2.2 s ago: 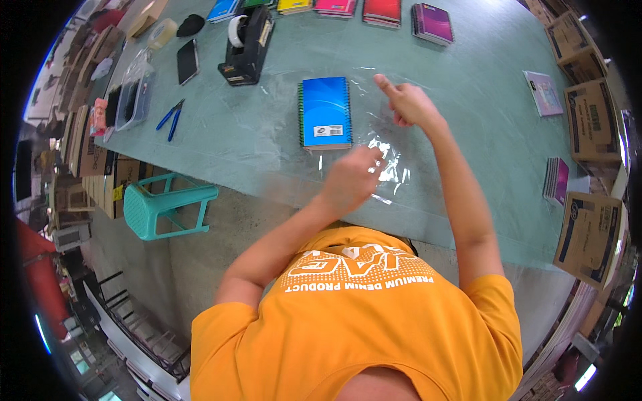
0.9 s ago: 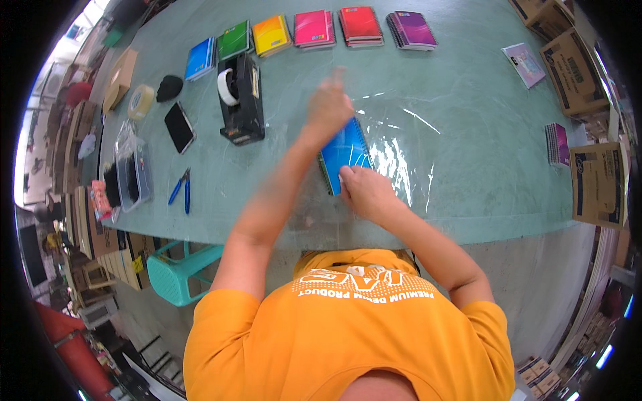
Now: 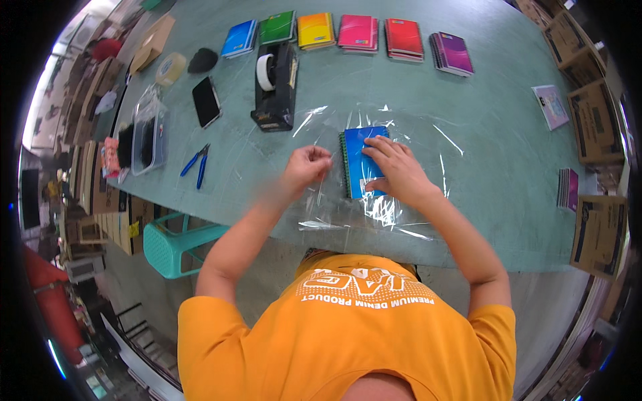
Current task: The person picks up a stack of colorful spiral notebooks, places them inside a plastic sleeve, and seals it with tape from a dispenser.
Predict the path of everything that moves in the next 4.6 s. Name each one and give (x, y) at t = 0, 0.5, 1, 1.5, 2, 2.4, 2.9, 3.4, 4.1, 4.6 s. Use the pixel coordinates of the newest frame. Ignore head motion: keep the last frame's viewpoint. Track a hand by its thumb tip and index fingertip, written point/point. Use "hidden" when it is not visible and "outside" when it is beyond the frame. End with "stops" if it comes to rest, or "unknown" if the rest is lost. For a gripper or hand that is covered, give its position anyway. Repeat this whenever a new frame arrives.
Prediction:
stack of spiral notebooks: (366, 161) (366, 157) (367, 159) (375, 157) (379, 157) (374, 161) (384, 149) (382, 148) (381, 152) (381, 145)
clear plastic wrapping sheet: (361, 168) (378, 171) (380, 156) (372, 167) (373, 166) (372, 169) (383, 147) (382, 144) (381, 153) (381, 142)
left hand: (329, 156)/(327, 152) (370, 179)/(360, 175) (369, 178)/(359, 174) (289, 114)/(279, 113) (269, 121)/(269, 129) (375, 143)/(359, 136) (370, 159)/(357, 129) (356, 165)/(356, 138) (379, 144)/(382, 140) (367, 161)/(376, 119)
right hand: (369, 187)/(365, 150) (364, 193)/(358, 143) (364, 113)/(361, 85) (387, 182)/(380, 162) (383, 163)/(384, 151) (373, 168)/(387, 116) (394, 169)/(415, 147) (379, 181)/(388, 158) (381, 174)/(380, 159) (380, 166)/(387, 155)

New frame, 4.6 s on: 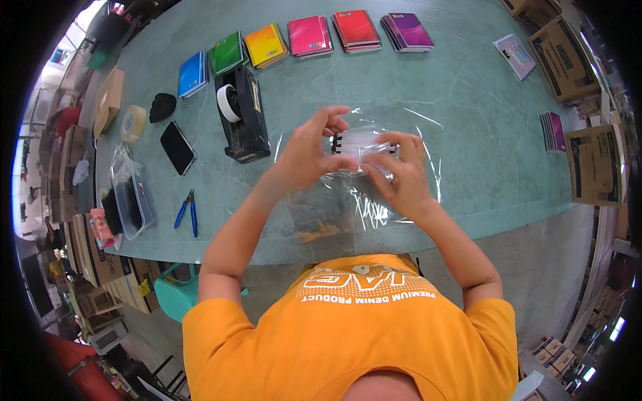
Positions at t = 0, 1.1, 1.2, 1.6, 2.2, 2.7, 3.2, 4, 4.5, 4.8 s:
stack of spiral notebooks: (362, 148) (358, 153) (357, 151) (362, 152) (356, 157) (348, 158) (364, 160) stops
clear plastic wrapping sheet: (362, 146) (358, 153) (357, 151) (362, 152) (355, 155) (346, 159) (363, 158) (366, 149) (367, 160) (368, 165)
left hand: (353, 168)/(350, 123) (235, 125)/(233, 131) (229, 121)/(233, 134) (229, 176)/(224, 183) (356, 167)/(340, 181) (388, 192)/(378, 177) (347, 136)/(356, 135) (358, 204)/(370, 182) (350, 162)/(360, 157) (363, 159)/(365, 156)
right hand: (367, 169)/(371, 157) (366, 170)/(370, 168) (365, 167)/(369, 166) (366, 164)/(364, 155) (360, 170)/(352, 135) (377, 166)/(358, 101) (368, 142)/(364, 139) (382, 178)/(385, 151) (388, 182)/(372, 163) (385, 184)/(371, 169)

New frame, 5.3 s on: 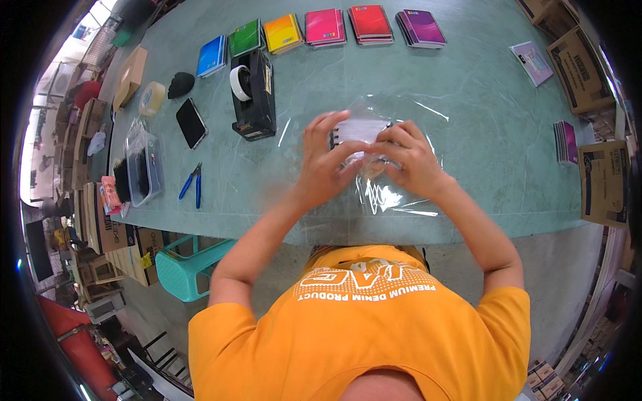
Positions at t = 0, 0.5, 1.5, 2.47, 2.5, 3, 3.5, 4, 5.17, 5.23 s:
stack of spiral notebooks: (360, 138) (365, 136) (369, 136) (359, 139) (360, 139) (362, 141) (364, 140) (358, 137) (576, 145) (576, 145)
clear plastic wrapping sheet: (360, 134) (365, 131) (369, 133) (357, 135) (358, 135) (362, 141) (364, 140) (358, 135) (576, 145) (576, 145)
left hand: (355, 161)/(361, 139) (363, 149)/(352, 110) (362, 149)/(357, 128) (351, 165)/(358, 151) (349, 165)/(357, 151) (240, 97)/(243, 108) (259, 139)/(260, 149) (357, 168)/(339, 166) (547, 154)/(567, 156) (539, 152)/(557, 154)
right hand: (382, 163)/(373, 148) (368, 143)/(376, 126) (380, 153)/(382, 118) (376, 152)/(364, 125) (373, 152)/(360, 127) (376, 155)/(358, 134) (374, 152)/(357, 124) (360, 154)/(355, 113) (519, 212)/(522, 208) (521, 215)/(524, 211)

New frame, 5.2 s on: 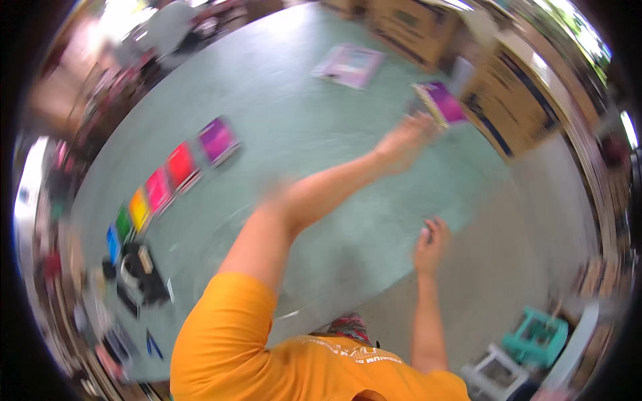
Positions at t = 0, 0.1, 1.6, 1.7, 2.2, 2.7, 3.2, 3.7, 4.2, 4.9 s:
blue spiral notebook: (113, 242) (113, 242) (146, 192) (152, 194) (156, 192) (179, 207) (192, 198) (199, 197) (221, 185) (246, 151)
green spiral notebook: (124, 223) (124, 223) (124, 223) (122, 224) (145, 191) (180, 209) (205, 231) (211, 233) (220, 204) (237, 158)
yellow spiral notebook: (139, 209) (139, 209) (139, 209) (139, 209) (139, 209) (135, 195) (197, 202) (205, 203) (220, 180) (239, 162)
pink spiral notebook: (159, 189) (159, 189) (159, 189) (159, 189) (159, 189) (159, 189) (158, 192) (158, 173) (234, 206) (242, 167)
red spiral notebook: (182, 165) (182, 165) (182, 165) (182, 165) (182, 165) (182, 165) (182, 165) (182, 165) (177, 167) (241, 175)
left hand: (401, 149)/(425, 129) (389, 156)/(412, 138) (118, 216)/(121, 220) (128, 217)/(125, 221) (151, 214)/(153, 207) (130, 213)/(133, 201) (159, 211)/(160, 207) (164, 188)/(164, 181) (190, 160)/(181, 159) (246, 183)/(226, 154)
right hand: (409, 230)/(412, 222) (414, 229)/(418, 221) (129, 203)/(136, 198) (136, 205)/(143, 196) (152, 193)/(152, 196) (181, 200)/(179, 202) (195, 206)/(200, 196) (211, 188)/(209, 191) (235, 200)/(232, 188) (243, 180)/(250, 147)

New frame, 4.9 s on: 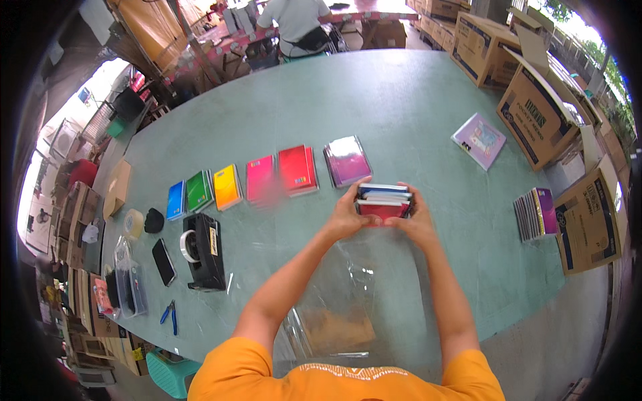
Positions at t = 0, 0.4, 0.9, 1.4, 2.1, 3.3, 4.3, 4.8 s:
left hand: (379, 221)/(368, 183) (383, 222)/(376, 200) (379, 223)/(377, 208) stops
right hand: (383, 219)/(397, 189) (376, 227)/(389, 204) (377, 225)/(386, 207) (375, 221)/(383, 203) (376, 225)/(384, 207) stops

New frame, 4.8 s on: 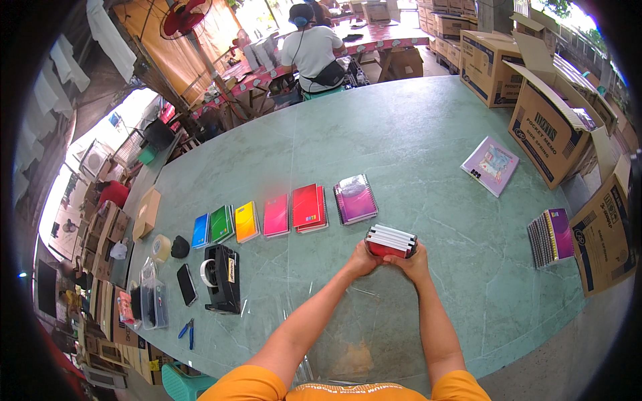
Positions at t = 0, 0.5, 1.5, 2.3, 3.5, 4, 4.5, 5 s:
blue spiral notebook: (393, 231) (393, 230) (392, 230) (392, 231) (386, 235) (390, 222) (408, 227) (415, 219)
green spiral notebook: (391, 235) (391, 234) (391, 234) (391, 235) hidden hidden (408, 231) (414, 223)
yellow spiral notebook: (390, 239) (390, 238) (390, 238) (390, 239) hidden hidden (407, 236) (414, 226)
pink spiral notebook: (389, 243) (389, 242) (390, 242) (389, 243) hidden hidden (406, 239) (414, 229)
red spiral notebook: (387, 251) (387, 250) (387, 250) (387, 251) (404, 244) (400, 271) (406, 243) (414, 232)
purple spiral notebook: (355, 198) (355, 198) (355, 198) (355, 198) (354, 195) (409, 231) (401, 251) (408, 248)
left hand: (387, 258)/(387, 243) (386, 259)/(385, 245) (385, 260)/(386, 245) (385, 260)/(386, 245) (360, 217)/(355, 205) (396, 262)/(401, 245) (396, 262)/(390, 232) (401, 264)/(402, 242)
right hand: (382, 259)/(392, 243) (382, 259)/(391, 242) (382, 260)/(392, 243) (382, 260)/(391, 242) (414, 238)/(404, 233) (415, 237)/(405, 228) (396, 258)/(412, 233) (406, 248)/(419, 223)

